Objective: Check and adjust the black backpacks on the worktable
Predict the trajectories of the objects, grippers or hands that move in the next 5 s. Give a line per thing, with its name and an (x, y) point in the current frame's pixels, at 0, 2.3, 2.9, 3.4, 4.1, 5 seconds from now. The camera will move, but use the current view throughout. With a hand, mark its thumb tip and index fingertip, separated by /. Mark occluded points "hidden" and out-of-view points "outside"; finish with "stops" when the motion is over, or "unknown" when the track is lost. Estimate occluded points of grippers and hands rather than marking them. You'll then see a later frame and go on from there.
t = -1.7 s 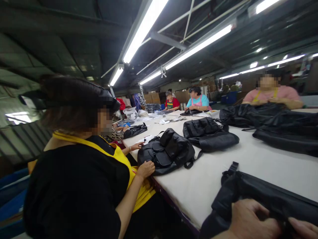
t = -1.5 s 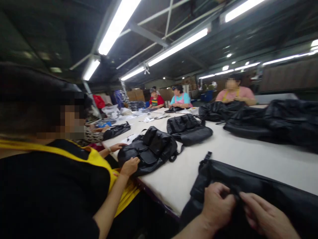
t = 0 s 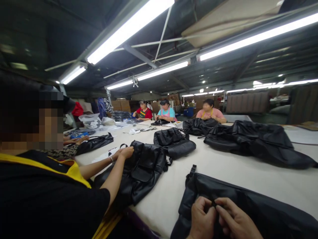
black backpack with front pockets: (238, 211) outside outside outside outside outside
left hand: (212, 210)/(213, 212) (194, 198)/(194, 193) (193, 197)/(192, 192) (194, 203)/(193, 196) outside outside
right hand: (216, 207)/(215, 205) outside outside outside outside outside

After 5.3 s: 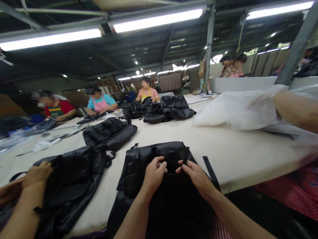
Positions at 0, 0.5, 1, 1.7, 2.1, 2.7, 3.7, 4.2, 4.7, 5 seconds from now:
black backpack with front pockets: (159, 186) (159, 183) (160, 182) (156, 183) (159, 183) (161, 182) stops
left hand: (165, 162)/(165, 159) (170, 156)/(170, 159) (173, 158)/(172, 163) (174, 165)/(173, 168) (169, 157)/(172, 161) (174, 155)/(171, 162) stops
right hand: (182, 164)/(179, 164) (179, 170)/(179, 177) (175, 155)/(174, 160) (170, 147)/(169, 147) (183, 166)/(178, 164) (185, 171)/(179, 170) (188, 169)/(182, 167) (185, 170)/(179, 168) (188, 171)/(181, 168) (182, 153)/(180, 153)

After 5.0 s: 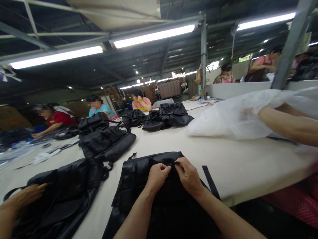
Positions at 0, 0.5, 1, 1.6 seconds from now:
left hand: (169, 167)/(169, 173) (171, 173)/(171, 174) (169, 175)/(170, 176) (170, 175)/(170, 178)
right hand: (179, 165)/(176, 165) (175, 166)/(178, 173) (176, 174)/(178, 177) (175, 174)/(178, 179)

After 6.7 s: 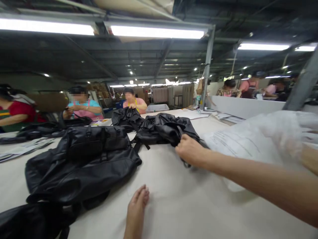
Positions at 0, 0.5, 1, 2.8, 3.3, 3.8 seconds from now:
black backpack with front pockets: (179, 131) hidden outside outside outside outside

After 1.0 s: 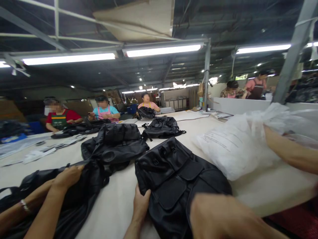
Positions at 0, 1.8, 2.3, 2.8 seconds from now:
black backpack with front pockets: (179, 183) (187, 186) (183, 183) (182, 194)
left hand: (147, 188)/(141, 180) (176, 188)/(177, 175) (174, 188)/(176, 174) (175, 190)/(173, 176)

